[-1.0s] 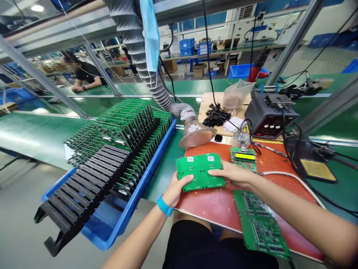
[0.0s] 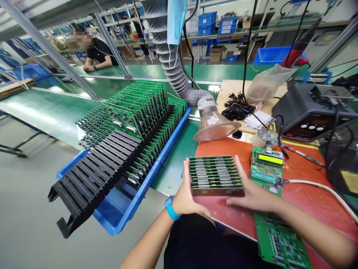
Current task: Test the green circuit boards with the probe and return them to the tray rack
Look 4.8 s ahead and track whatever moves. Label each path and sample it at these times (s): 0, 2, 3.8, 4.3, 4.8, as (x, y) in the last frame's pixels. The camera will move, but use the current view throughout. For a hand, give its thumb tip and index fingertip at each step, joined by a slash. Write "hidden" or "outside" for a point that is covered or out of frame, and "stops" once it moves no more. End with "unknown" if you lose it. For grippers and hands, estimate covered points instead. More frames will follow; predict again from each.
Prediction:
stack of green circuit boards: (215, 176) (215, 176) hidden hidden (213, 185)
right hand: (228, 201)/(239, 157) (227, 193)/(235, 159) unknown

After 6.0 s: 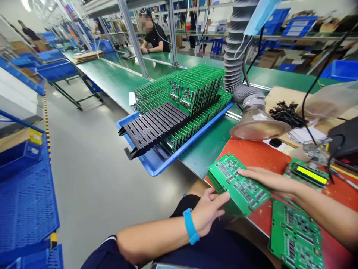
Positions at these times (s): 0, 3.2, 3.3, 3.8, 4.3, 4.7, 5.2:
stack of green circuit boards: (237, 186) (340, 253) stops
green circuit board: (238, 183) (350, 254) stops
left hand: (230, 192)/(223, 188) (300, 185)/(293, 177) (313, 209)/(316, 191) (327, 242)/(328, 197) (326, 242)/(330, 200) (327, 244)/(329, 202) (322, 238)/(338, 231)
right hand: (238, 166)/(231, 176) outside outside outside outside outside outside

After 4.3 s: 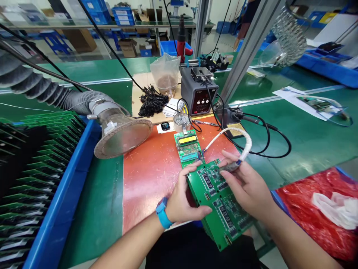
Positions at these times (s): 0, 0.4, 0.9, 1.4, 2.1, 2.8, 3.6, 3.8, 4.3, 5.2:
test probe with white cable: (230, 167) (231, 168) (231, 165) (229, 167) (230, 166) (254, 175) (253, 201) stops
left hand: (212, 211)/(197, 168) (212, 215)/(196, 172) (210, 206)/(210, 193) (210, 206)/(212, 201) (212, 214)/(186, 161) (210, 216)/(196, 167) (210, 212)/(196, 169) (211, 211)/(196, 168) (223, 243)/(228, 226) (211, 206)/(204, 176)
right hand: (224, 171)/(221, 153) (223, 171)/(222, 152) (224, 171)/(223, 150) (223, 171)/(222, 150) (223, 172)/(222, 150) (245, 182)/(244, 155) (243, 201)/(239, 179) (243, 203)/(238, 181) (244, 205)/(239, 184) (244, 206)/(239, 195)

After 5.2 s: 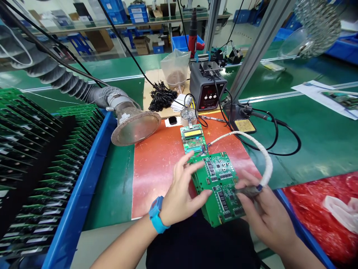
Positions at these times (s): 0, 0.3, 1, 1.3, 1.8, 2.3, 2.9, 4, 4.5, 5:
green circuit board: (220, 188) (220, 188) (216, 176) (168, 177) (160, 170) (161, 168) (162, 165) stops
test probe with white cable: (248, 191) (248, 192) (259, 176) (239, 155) (229, 157) stops
left hand: (208, 192)/(203, 164) (210, 192)/(197, 158) (201, 183)/(190, 162) (148, 163)/(146, 157) (149, 163)/(141, 156) (150, 164)/(147, 158) (150, 164)/(146, 159) unknown
right hand: (241, 195)/(237, 185) (241, 195)/(237, 186) (255, 178)/(257, 155) (235, 157)/(237, 137) (224, 161)/(225, 140) (220, 162)/(220, 146) (221, 162)/(220, 147) (221, 161)/(218, 150) stops

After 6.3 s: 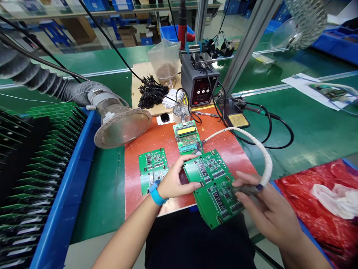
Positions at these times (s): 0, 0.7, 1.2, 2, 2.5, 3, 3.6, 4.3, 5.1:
green circuit board: (215, 188) (215, 188) (215, 188) (215, 188) (215, 188) (216, 189) (178, 189) (151, 170) (152, 170)
test probe with white cable: (247, 190) (243, 191) (243, 191) (243, 190) (243, 189) (243, 189) (240, 158) (223, 156) (222, 158)
left hand: (201, 187)/(197, 157) (201, 187)/(197, 157) (201, 187)/(197, 157) (200, 187)/(197, 157) (200, 186)/(197, 158) (202, 186)/(199, 158) (159, 171)/(158, 162) (137, 159)/(131, 153) (136, 160)/(130, 154)
right hand: (240, 194)/(236, 175) (236, 191)/(231, 173) (238, 195)/(234, 174) (237, 193)/(233, 176) (237, 193)/(233, 177) (236, 192)/(232, 178) (234, 159)/(234, 141) (218, 161)/(216, 143) (216, 162)/(214, 149)

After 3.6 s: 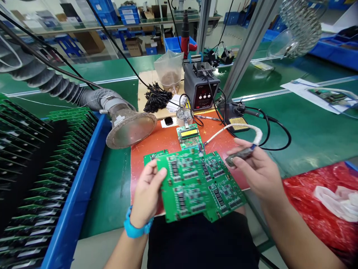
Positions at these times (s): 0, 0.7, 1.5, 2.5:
green circuit board: (182, 184) (156, 169) stops
test probe with white cable: (239, 156) (224, 156) stops
left hand: (165, 168)/(163, 161) (143, 159)/(136, 154) (142, 160)/(136, 154) (206, 184)/(203, 178)
right hand: (234, 158)/(234, 141) (219, 161)/(217, 144) (217, 162)/(215, 149) (217, 160)/(216, 150)

